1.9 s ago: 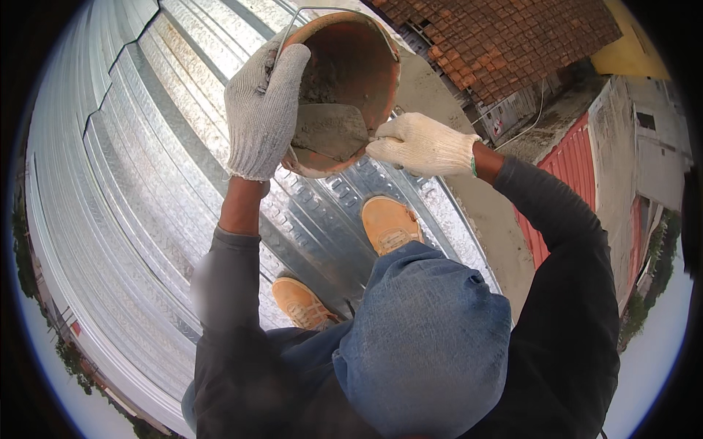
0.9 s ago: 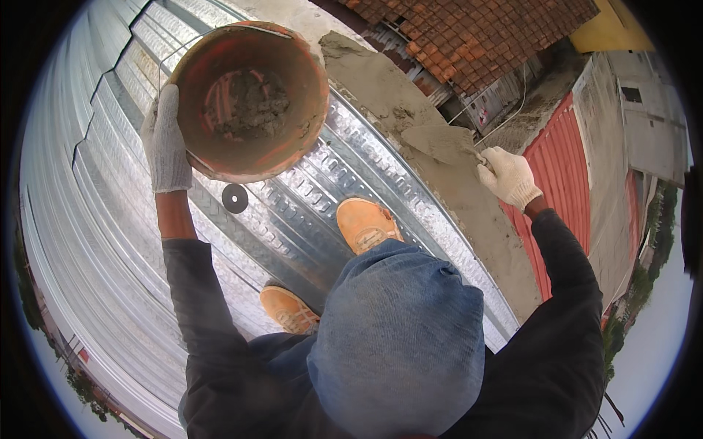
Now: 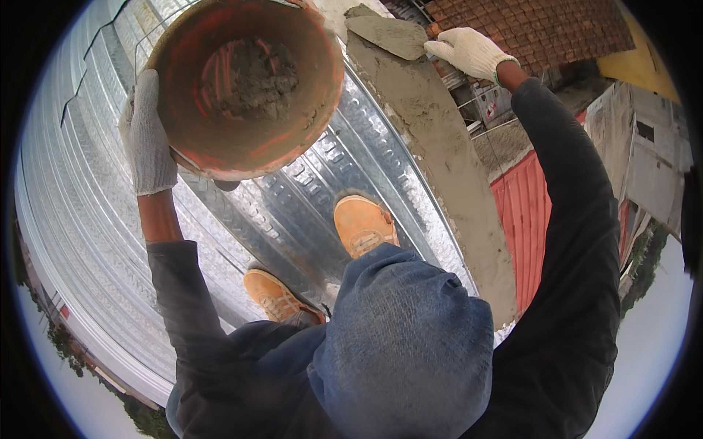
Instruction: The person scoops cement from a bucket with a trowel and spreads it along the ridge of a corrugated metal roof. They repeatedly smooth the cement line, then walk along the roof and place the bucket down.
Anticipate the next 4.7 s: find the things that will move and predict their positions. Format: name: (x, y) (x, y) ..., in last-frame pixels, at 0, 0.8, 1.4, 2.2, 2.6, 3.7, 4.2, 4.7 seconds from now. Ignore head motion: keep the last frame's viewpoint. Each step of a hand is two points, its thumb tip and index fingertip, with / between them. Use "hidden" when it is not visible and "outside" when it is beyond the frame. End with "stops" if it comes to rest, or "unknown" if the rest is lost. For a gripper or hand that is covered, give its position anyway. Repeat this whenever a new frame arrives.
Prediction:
wooden-handled trowel: (395, 36) (445, 153) (449, 152) (390, 25) (410, 77) (464, 101) (461, 158) (474, 218)
left hand: (146, 79)/(159, 72) (158, 56)/(170, 48) (159, 53)/(170, 46) (156, 62)/(167, 54) (153, 67)/(166, 58) (160, 50)/(173, 42) stops
right hand: (428, 49)/(444, 53) (474, 168)/(487, 171) (480, 164)/(493, 166) (421, 32)/(428, 28) (446, 88)/(460, 89) (480, 138)/(485, 149) (457, 190)/(463, 199) (456, 238)/(446, 245)

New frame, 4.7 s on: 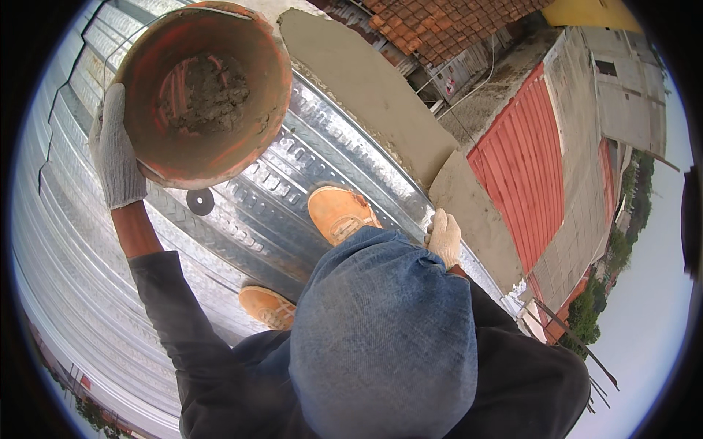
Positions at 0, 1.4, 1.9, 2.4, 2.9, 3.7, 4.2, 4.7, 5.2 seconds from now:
orange cement bucket: (203, 94) (202, 94) (203, 92) (202, 92) (215, 88) (259, 86) (241, 85) (196, 82) (151, 121)
wooden-handled trowel: (451, 184) (477, 148) (429, 149) (431, 171) (357, 147) (274, 78) (231, 125) (220, 112) outside
left hand: (114, 91)/(125, 84) (115, 88)/(124, 84) (118, 83)/(125, 77) (119, 82)/(127, 77) (137, 71)/(143, 63) (209, 50)/(208, 35) (166, 73)/(178, 52) (121, 101)/(125, 87) (90, 158)/(92, 143)
right hand: (439, 208)/(431, 219) (488, 177)/(486, 193) (447, 187)/(455, 186) (438, 212)/(446, 213) (384, 198)/(391, 193) (336, 86)/(337, 78) (281, 146)/(291, 141) (273, 143)/(294, 157) (297, 40)/(310, 44)

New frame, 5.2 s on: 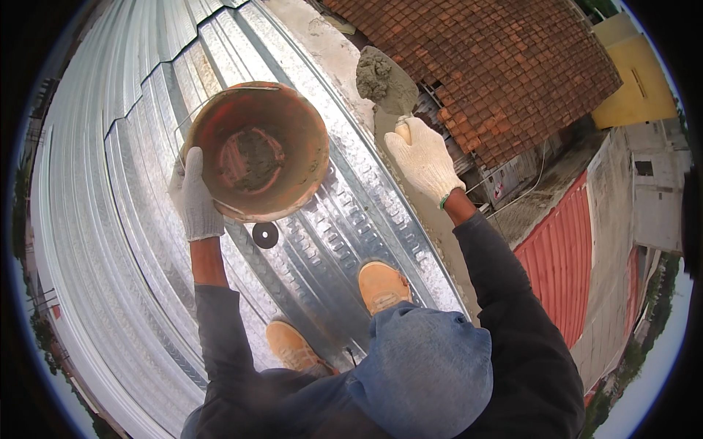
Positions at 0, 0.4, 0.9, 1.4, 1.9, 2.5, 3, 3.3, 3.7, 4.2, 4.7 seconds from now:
orange cement bucket: (257, 151) (277, 143) (301, 133) (300, 139) (302, 135) (300, 136) (294, 141) (303, 136) (329, 140) (301, 155) (303, 155)
wooden-handled trowel: (390, 86) (403, 77) (304, 133) (301, 163) (298, 142) (296, 131) (281, 170) (301, 162) (327, 152) (310, 168) (305, 175)
left hand: (194, 150)/(198, 139) (220, 129)/(222, 120) (244, 99)/(253, 91) (260, 92)/(268, 87) (247, 93)/(256, 86) (248, 91)/(257, 85) (246, 96)/(254, 88) (270, 83)/(276, 81) (309, 86)/(307, 96) (247, 120)/(251, 106) (242, 130)/(250, 121)
right hand: (391, 138)/(399, 142) (392, 153)/(404, 132) (345, 187)/(346, 167) (353, 195)/(355, 169) (335, 192)/(337, 164) (329, 189)/(329, 159) (331, 198)/(327, 171) (358, 179)/(357, 160) (368, 183)/(366, 169) (355, 193)/(355, 186) (343, 199)/(354, 208)

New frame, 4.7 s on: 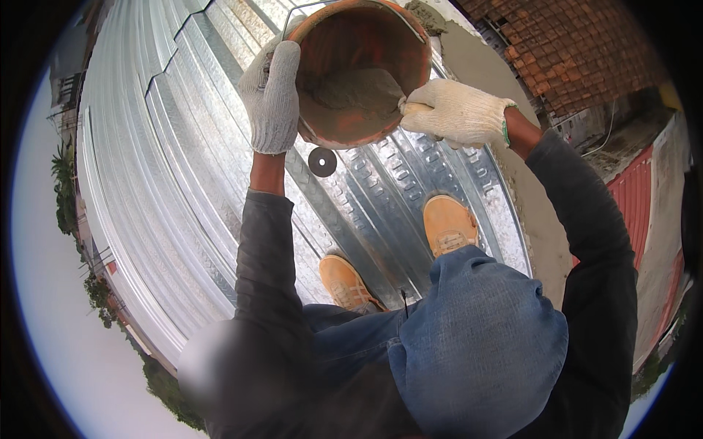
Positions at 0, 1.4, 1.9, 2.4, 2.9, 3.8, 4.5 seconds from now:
orange cement bucket: (358, 70) (323, 57) (331, 55) (344, 60) (370, 57) (369, 59) (384, 61)
wooden-handled trowel: (362, 93) (448, 0) (449, 44) (492, 101) (372, 53) (379, 88) (398, 65)
left hand: (280, 47)/(291, 40) (235, 55)/(249, 50) (242, 55)/(258, 49) (261, 39)/(272, 35) (317, 7)/(319, 8) outside/(332, 3) outside/(353, 3)
right hand: (408, 120)/(420, 132) (468, 37)/(470, 44) (470, 62)/(483, 84) (510, 137)/(518, 143) (430, 106)/(422, 82) (446, 121)/(441, 106) (452, 116)/(447, 104)

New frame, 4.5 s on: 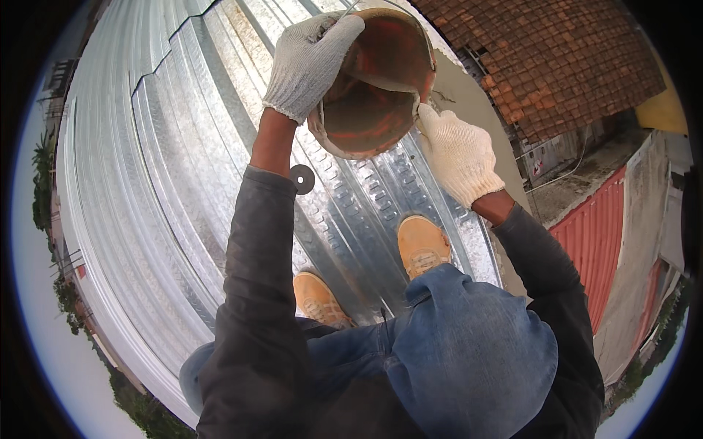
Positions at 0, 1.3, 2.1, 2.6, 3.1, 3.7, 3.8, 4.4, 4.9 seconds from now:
orange cement bucket: (373, 83) (353, 82) (312, 89) (321, 90) (323, 88) (324, 92) stops
wooden-handled trowel: (384, 88) (338, 112) (447, 57) (446, 89) (459, 89) (432, 64) (456, 96) (446, 59) (435, 52)
left hand: (353, 23)/(351, 26) (294, 35)/(301, 34) (240, 75)/(252, 78) (248, 72)/(259, 77) stops
right hand: (430, 139)/(427, 128) (371, 144)/(376, 167) (473, 99)/(478, 98) (469, 109)/(481, 117) (485, 110)/(498, 113) (462, 75)/(473, 83) (486, 110)/(495, 115) (473, 62)/(485, 61) (465, 49)/(480, 53)

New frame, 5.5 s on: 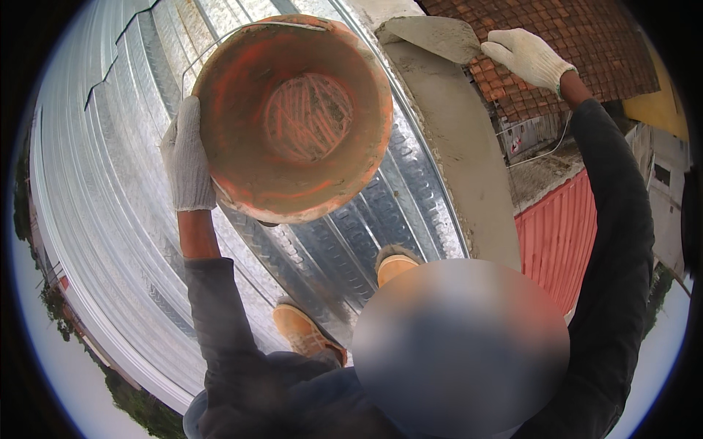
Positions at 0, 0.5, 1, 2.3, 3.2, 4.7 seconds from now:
orange cement bucket: (293, 119) (288, 120) (286, 110) (294, 101) (136, 231) (126, 252)
wooden-handled trowel: (442, 38) (428, 62) (440, 125) (479, 187) (111, 203) (126, 224)
left hand: (187, 100)/(205, 99) (184, 102)/(202, 99) (189, 93)/(209, 91) (226, 77)/(236, 80) (148, 257)/(153, 244) (172, 292)/(183, 295)
right hand: (483, 46)/(496, 50) (465, 66)/(485, 83) (470, 150)/(483, 159) (493, 222)/(500, 230) (187, 243)/(215, 209) (153, 258)/(161, 231)

